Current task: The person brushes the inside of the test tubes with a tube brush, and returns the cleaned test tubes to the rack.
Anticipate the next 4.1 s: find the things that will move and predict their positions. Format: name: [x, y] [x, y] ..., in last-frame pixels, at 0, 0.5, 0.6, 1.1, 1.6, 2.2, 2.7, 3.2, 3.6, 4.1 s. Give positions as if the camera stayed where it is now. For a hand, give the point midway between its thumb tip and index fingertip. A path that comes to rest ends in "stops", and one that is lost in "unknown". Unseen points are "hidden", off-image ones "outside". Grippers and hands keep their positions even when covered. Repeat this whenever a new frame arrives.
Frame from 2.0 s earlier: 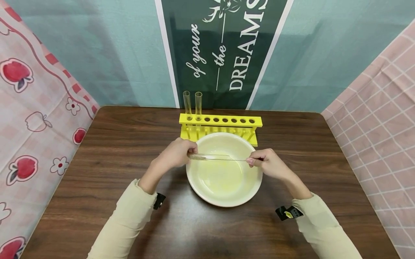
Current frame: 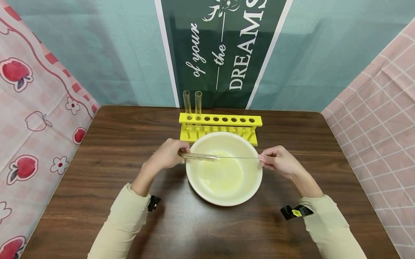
wire tube brush with tan bristles: [221, 157] [222, 159] [222, 159] [224, 160] [227, 159] [230, 158] [231, 158] [230, 158] [231, 161] [234, 161]
left hand: [189, 160] [185, 162] [185, 162] [184, 163] [184, 160] [183, 160] [181, 161] stops
right hand: [265, 162] [265, 164] [266, 164] [268, 165] [274, 166] [277, 162] [275, 162] [273, 162] [273, 167] [276, 167]

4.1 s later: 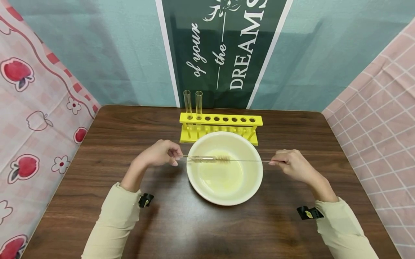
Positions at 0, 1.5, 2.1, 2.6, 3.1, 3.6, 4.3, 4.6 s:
clear glass test tube: [188, 158] [183, 155] [181, 155] [168, 154] [178, 156] [177, 158] [178, 160] [182, 160]
wire tube brush with tan bristles: [234, 160] [237, 161] [241, 161] [255, 161] [247, 162] [245, 164] [243, 167] [238, 165]
left hand: [181, 163] [175, 158] [173, 157] [161, 158] [168, 160] [170, 161] [172, 162] [175, 163]
right hand: [277, 167] [282, 168] [288, 168] [302, 171] [296, 171] [293, 172] [290, 172] [284, 171]

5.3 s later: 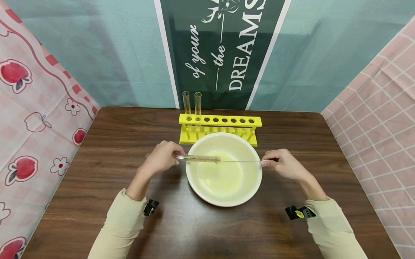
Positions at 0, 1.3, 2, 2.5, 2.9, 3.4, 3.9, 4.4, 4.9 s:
clear glass test tube: [188, 158] [201, 160] [196, 159] [196, 159] [191, 158] [183, 156] [185, 161] [187, 162] [188, 160]
wire tube brush with tan bristles: [224, 160] [204, 162] [205, 161] [207, 160] [209, 158] [218, 156] [217, 163] [218, 163] [220, 160]
left hand: [183, 161] [198, 165] [195, 162] [193, 161] [191, 160] [182, 160] [182, 167] stops
right hand: [267, 166] [243, 167] [249, 164] [250, 162] [252, 161] [260, 160] [261, 167] [260, 167] [262, 163]

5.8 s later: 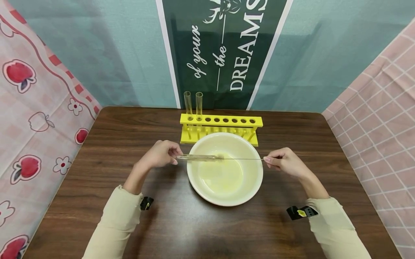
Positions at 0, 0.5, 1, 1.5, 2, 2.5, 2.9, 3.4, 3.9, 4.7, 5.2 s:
clear glass test tube: [188, 157] [186, 158] [181, 159] [177, 158] [162, 150] [162, 146] [166, 141] [172, 151] [181, 155] [181, 160] [182, 158]
wire tube brush with tan bristles: [227, 158] [231, 160] [234, 159] [239, 159] [253, 159] [252, 162] [251, 163] [253, 158] [250, 158] [249, 161] [247, 162]
left hand: [181, 161] [179, 162] [174, 163] [165, 162] [155, 156] [159, 152] [163, 150] [167, 156] [173, 159] [175, 163] [176, 162]
right hand: [272, 164] [276, 164] [277, 163] [284, 162] [296, 165] [295, 168] [295, 169] [299, 165] [298, 164] [296, 166] [293, 167]

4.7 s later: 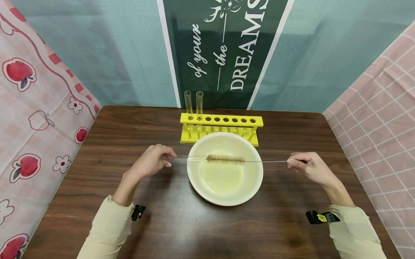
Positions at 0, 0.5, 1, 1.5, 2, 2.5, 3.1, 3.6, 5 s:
clear glass test tube: [181, 159] [182, 158] [191, 160] [196, 159] [207, 158] [202, 155] [202, 153] [204, 155] [202, 158]
wire tube brush with tan bristles: [249, 161] [247, 162] [237, 164] [226, 162] [211, 159] [212, 155] [215, 153] [215, 156] [213, 160]
left hand: [175, 163] [176, 161] [185, 163] [191, 163] [204, 162] [204, 157] [203, 155] [203, 160] [203, 162]
right hand: [296, 166] [294, 167] [282, 167] [266, 167] [252, 164] [257, 158] [260, 154] [257, 160] [252, 167]

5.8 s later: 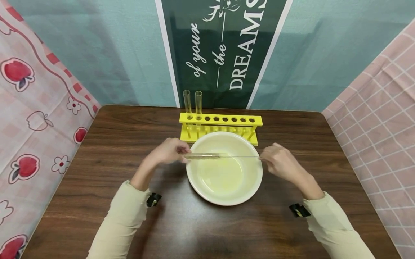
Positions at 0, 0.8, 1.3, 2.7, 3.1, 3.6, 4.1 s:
clear glass test tube: [193, 155] [192, 156] [194, 156] [174, 133] [178, 124] [195, 101] [215, 94]
wire tube brush with tan bristles: [224, 156] [224, 158] [225, 158] [251, 166] [248, 168] stops
left hand: [193, 161] [185, 159] [185, 158] [169, 146] [179, 133] [198, 117] [218, 107]
right hand: [266, 162] [269, 163] [271, 163] [296, 171] [292, 173] stops

